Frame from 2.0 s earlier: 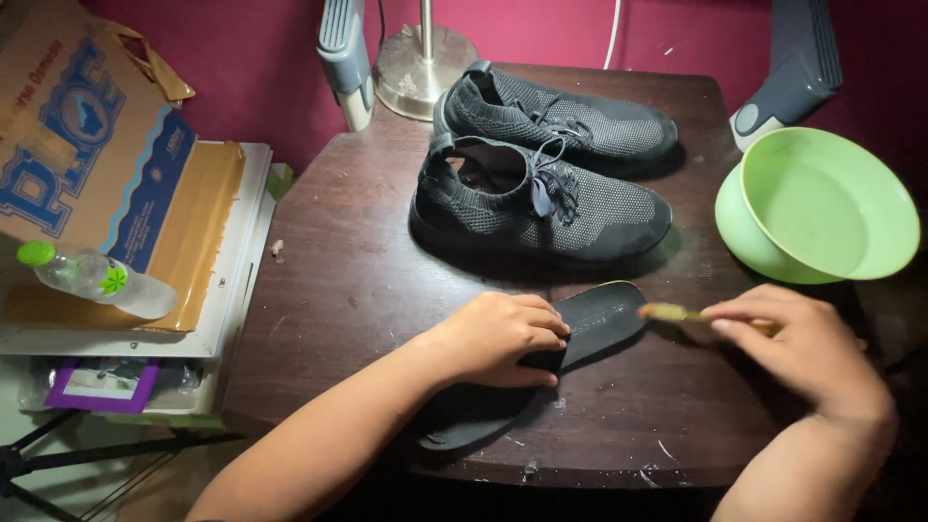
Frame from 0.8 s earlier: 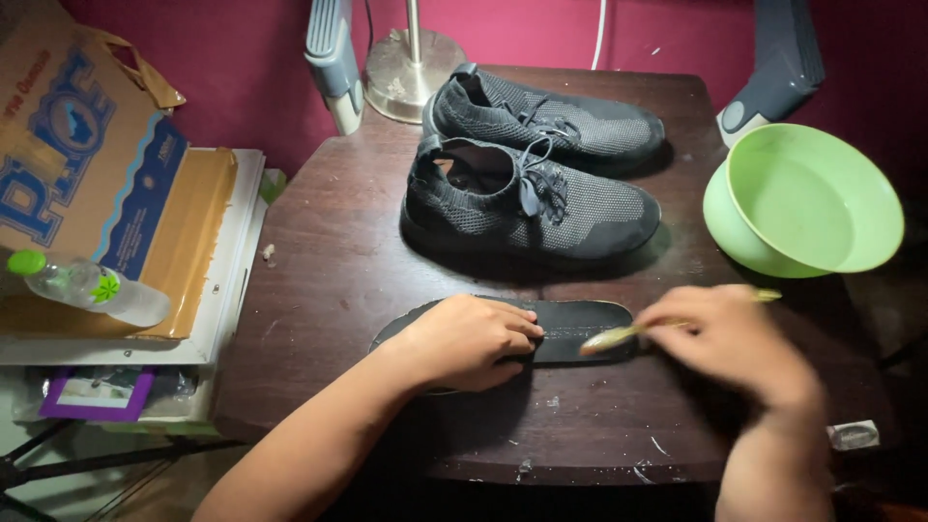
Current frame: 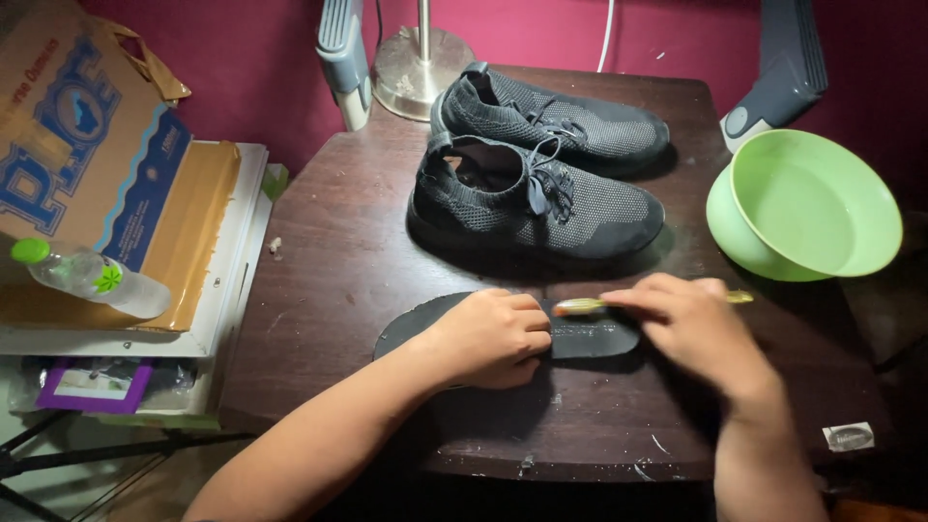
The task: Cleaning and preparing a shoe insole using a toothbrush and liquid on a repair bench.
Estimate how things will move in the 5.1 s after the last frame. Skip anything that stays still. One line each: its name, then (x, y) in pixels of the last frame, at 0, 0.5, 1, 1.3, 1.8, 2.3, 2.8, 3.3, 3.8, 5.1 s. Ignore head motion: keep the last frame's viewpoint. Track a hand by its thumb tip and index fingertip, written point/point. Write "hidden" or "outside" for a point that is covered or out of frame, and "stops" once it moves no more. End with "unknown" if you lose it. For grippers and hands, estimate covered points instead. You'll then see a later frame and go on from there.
yellow toothbrush: (654, 302) (672, 304) (685, 312) (680, 299) (661, 300) (654, 312) (662, 313) (664, 320) (647, 324) (712, 310)
left hand: (532, 356)/(525, 349) (531, 355)/(522, 349) (529, 356)/(521, 349) (529, 358)/(524, 345) (540, 357)/(539, 328) stops
right hand: (647, 323)/(610, 300) (658, 321)/(626, 302) (670, 323)/(638, 303) (670, 316)/(640, 294) (665, 316)/(628, 295) (638, 330)/(610, 313) (648, 332)/(618, 313) (650, 332)/(622, 321) (628, 341)/(602, 327) (695, 324)/(667, 303)

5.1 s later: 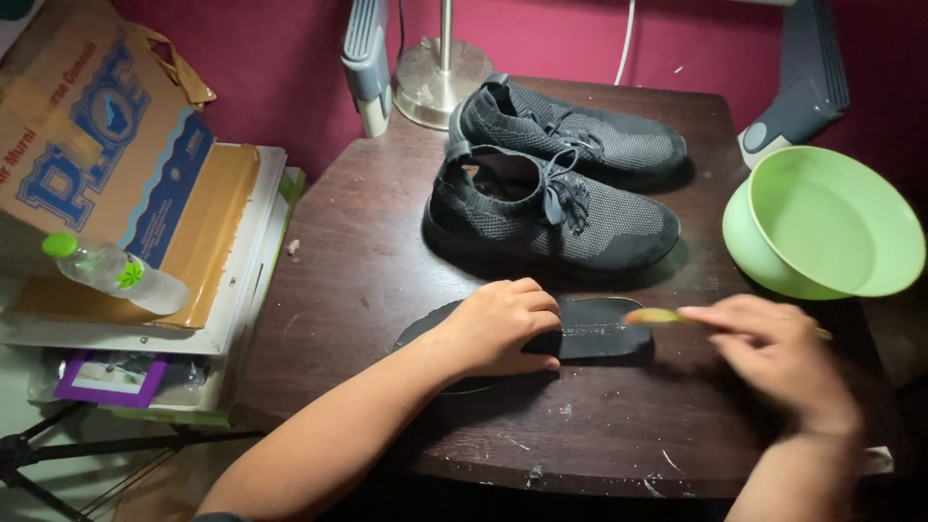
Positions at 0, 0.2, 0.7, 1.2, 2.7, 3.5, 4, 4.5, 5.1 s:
yellow toothbrush: (726, 322) (673, 336) (711, 336) (754, 321) (729, 311) (591, 306) (607, 300) (658, 309) (656, 305)
left hand: (555, 364)/(550, 328) (554, 364)/(549, 327) (555, 365)/(551, 329) (554, 364)/(551, 328) (559, 356)/(548, 359) (559, 360)/(547, 372) stops
right hand: (709, 335)/(681, 314) (658, 350)/(629, 336) (694, 346)/(661, 330) (716, 322)/(695, 301) (696, 322)/(674, 302) (581, 318)/(552, 296) (603, 318)/(568, 287) (633, 324)/(605, 294) (640, 320)/(608, 290)

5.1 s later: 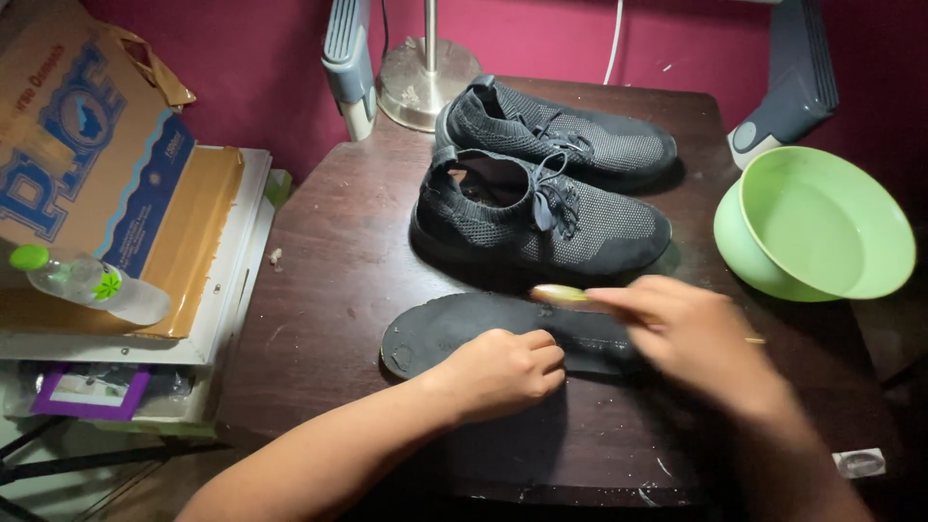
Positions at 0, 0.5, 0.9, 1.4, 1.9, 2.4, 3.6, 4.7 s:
black shoe insole: (510, 336) (516, 336) (518, 336) (516, 336) (515, 334) (519, 341) (525, 421) (519, 428)
yellow toothbrush: (647, 313) (689, 330) (733, 352) (659, 338) (623, 334) (716, 328) (640, 346) (604, 401)
left hand: (542, 366)/(534, 380) (544, 368)/(534, 380) (542, 367)/(533, 381) (543, 364)/(536, 379) (559, 367)/(546, 371) (559, 364)/(555, 365) (521, 382)/(500, 338) (530, 428)/(559, 338)
right hand: (632, 328)/(598, 298) (671, 336)/(633, 306) (699, 357)/(667, 328) (631, 348)/(604, 322) (613, 342)/(582, 318) (696, 335)/(677, 309) (625, 351)/(609, 348) (575, 421)/(588, 419)

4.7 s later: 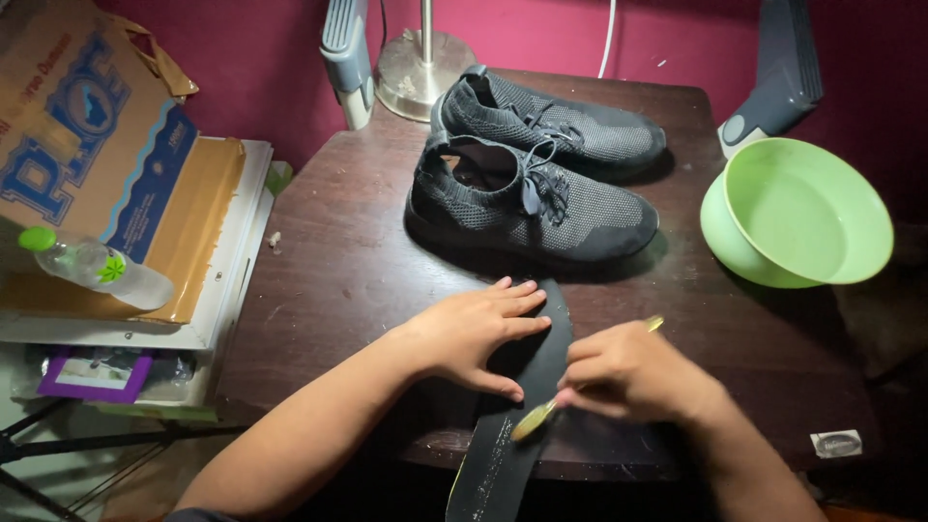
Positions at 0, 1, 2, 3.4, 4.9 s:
yellow toothbrush: (589, 378) (618, 350) (653, 316) (633, 338) (641, 333)
right hand: (560, 396)/(573, 396) (580, 375)/(596, 369) (609, 336)/(622, 333) (594, 351)/(619, 353) (607, 342)/(623, 345)

